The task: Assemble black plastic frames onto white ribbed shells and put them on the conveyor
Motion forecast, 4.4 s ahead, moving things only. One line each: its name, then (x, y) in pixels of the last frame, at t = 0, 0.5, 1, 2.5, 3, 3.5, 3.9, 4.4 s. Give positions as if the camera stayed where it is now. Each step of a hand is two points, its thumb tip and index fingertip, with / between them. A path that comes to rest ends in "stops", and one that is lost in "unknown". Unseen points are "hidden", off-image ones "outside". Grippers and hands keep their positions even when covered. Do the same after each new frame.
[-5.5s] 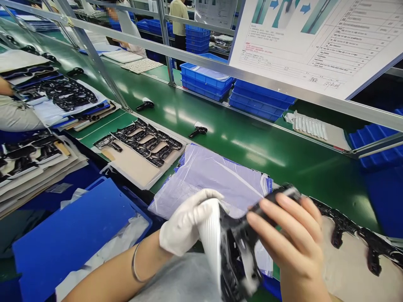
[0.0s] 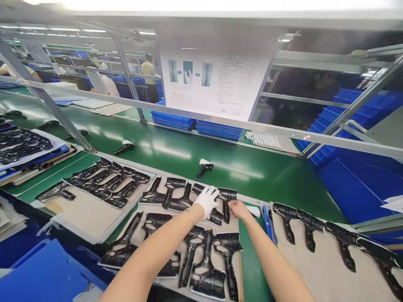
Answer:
black and white housing half: (208, 207) (205, 198) (182, 225) (152, 287) (144, 258) (135, 262) (149, 247) (161, 248)
black and white housing half: (216, 196) (231, 196) (228, 232) (176, 284) (159, 252) (144, 255) (162, 229) (168, 222)
left hand: (219, 209)/(220, 203) (209, 198)/(209, 200) (191, 229)/(193, 225) (180, 268)/(172, 255) (175, 224)/(186, 221) unknown

